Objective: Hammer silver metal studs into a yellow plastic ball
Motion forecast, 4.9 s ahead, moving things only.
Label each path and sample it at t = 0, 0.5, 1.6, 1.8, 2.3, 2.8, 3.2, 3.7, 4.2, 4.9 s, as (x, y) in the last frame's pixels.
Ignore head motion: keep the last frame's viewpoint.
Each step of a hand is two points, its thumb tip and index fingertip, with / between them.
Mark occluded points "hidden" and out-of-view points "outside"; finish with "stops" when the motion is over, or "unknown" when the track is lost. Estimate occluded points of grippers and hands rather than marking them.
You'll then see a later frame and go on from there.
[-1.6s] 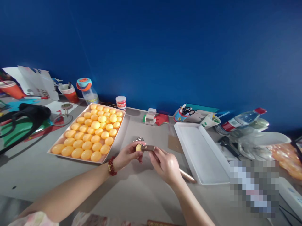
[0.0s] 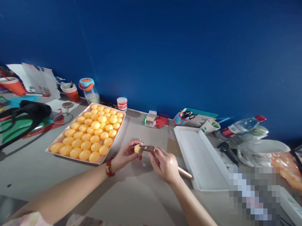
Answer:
hammer with wooden handle: (150, 149) (151, 148) (186, 145) (195, 144) (164, 155) (161, 162) (159, 164) stops
left hand: (141, 154)/(143, 145) (141, 155)/(144, 144) (138, 148)/(143, 146) (138, 148)/(143, 146) (139, 151)/(143, 142) (135, 142)/(140, 142) (136, 144)/(143, 144) (136, 143)/(143, 144) (137, 146)/(142, 143) (138, 148)/(142, 144)

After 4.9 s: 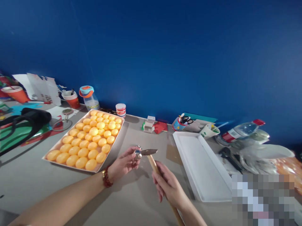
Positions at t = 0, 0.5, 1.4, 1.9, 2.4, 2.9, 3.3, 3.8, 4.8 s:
hammer with wooden handle: (157, 172) (155, 173) (161, 170) (161, 168) (164, 167) (162, 167) (161, 171) (157, 173) (153, 172)
yellow plastic ball with silver studs: (137, 154) (137, 154) (137, 157) (127, 159) (129, 156) (132, 161) (135, 168) (139, 177) (137, 175)
left hand: (136, 155)/(139, 150) (136, 155)/(139, 150) (135, 154)/(141, 152) (133, 153)/(131, 157) (134, 154)/(135, 154) (136, 154)/(136, 157) (143, 161)/(141, 163) (147, 170)/(145, 173) (144, 165)/(145, 171)
right hand: (154, 172)/(150, 165) (154, 173)/(150, 166) (158, 169)/(154, 162) (158, 165)/(155, 159) (161, 161)/(160, 156) (159, 162)/(158, 157) (152, 168)/(154, 169) (147, 172)/(150, 172) (144, 168)/(146, 171)

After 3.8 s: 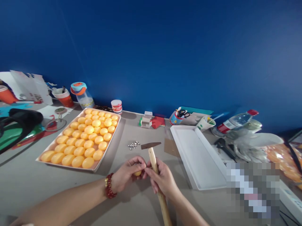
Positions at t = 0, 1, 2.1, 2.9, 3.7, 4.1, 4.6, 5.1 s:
yellow plastic ball with silver studs: (138, 171) (135, 170) (136, 160) (140, 158) stops
left hand: (145, 165)/(143, 167) (143, 160)/(144, 166) (136, 154)/(138, 152) (139, 160)/(143, 153) (139, 159)/(143, 152) (139, 160)/(144, 154) stops
right hand: (146, 167)/(149, 167) (143, 163)/(145, 166) (144, 159)/(146, 161) (147, 159)/(148, 162) (145, 161)/(146, 165) stops

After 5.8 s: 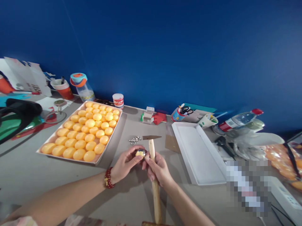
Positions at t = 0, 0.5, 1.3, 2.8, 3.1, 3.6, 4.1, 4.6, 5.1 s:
yellow plastic ball with silver studs: (140, 154) (141, 155) (141, 156) (136, 149) (135, 149) (135, 150) (134, 151) (131, 154) (131, 156)
left hand: (142, 156)/(144, 150) (142, 158)/(144, 150) (142, 157)/(144, 150) (134, 145)/(139, 145) (134, 144)/(139, 145) (134, 144)/(139, 145) (133, 143)/(139, 148) (131, 140)/(137, 153) (133, 143)/(139, 155)
right hand: (147, 156)/(148, 159) (147, 157)/(148, 159) (147, 157)/(149, 160) (151, 160)/(154, 167) stops

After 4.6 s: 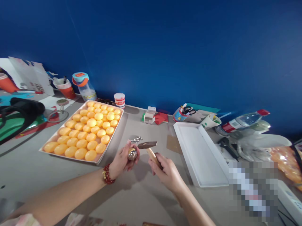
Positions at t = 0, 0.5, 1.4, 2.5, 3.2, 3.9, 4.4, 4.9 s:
yellow plastic ball with silver studs: (132, 154) (132, 156) (132, 155) (138, 151) (144, 159) stops
left hand: (132, 140)/(138, 153) (134, 143)/(140, 155) (138, 149)/(136, 155) (142, 156)/(143, 145) (143, 167)/(148, 151) stops
right hand: (151, 161)/(154, 167) (151, 160)/(155, 167) (151, 159)/(154, 167) (153, 159)/(153, 163) (149, 163)/(155, 162) (148, 163)/(148, 160) (147, 164)/(149, 162) (146, 163)/(149, 163)

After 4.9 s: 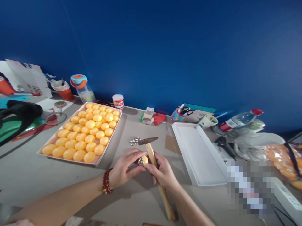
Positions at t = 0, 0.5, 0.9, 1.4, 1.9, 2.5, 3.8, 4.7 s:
yellow plastic ball with silver studs: (143, 161) (144, 161) (143, 161) (130, 147) (129, 146) (134, 154) (143, 158) (143, 158)
left hand: (143, 169)/(148, 154) (143, 169)/(147, 154) (143, 168)/(147, 154) (130, 144)/(134, 144) (135, 143)/(134, 143) (142, 149)/(140, 153) (142, 157)/(146, 153) (143, 159)/(147, 153)
right hand: (145, 163)/(148, 163) (145, 163)/(149, 164) (145, 162)/(148, 164) (152, 153)/(151, 155) (152, 153)/(151, 154) (148, 159)/(149, 156) (149, 161)/(150, 164) (148, 160)/(149, 162)

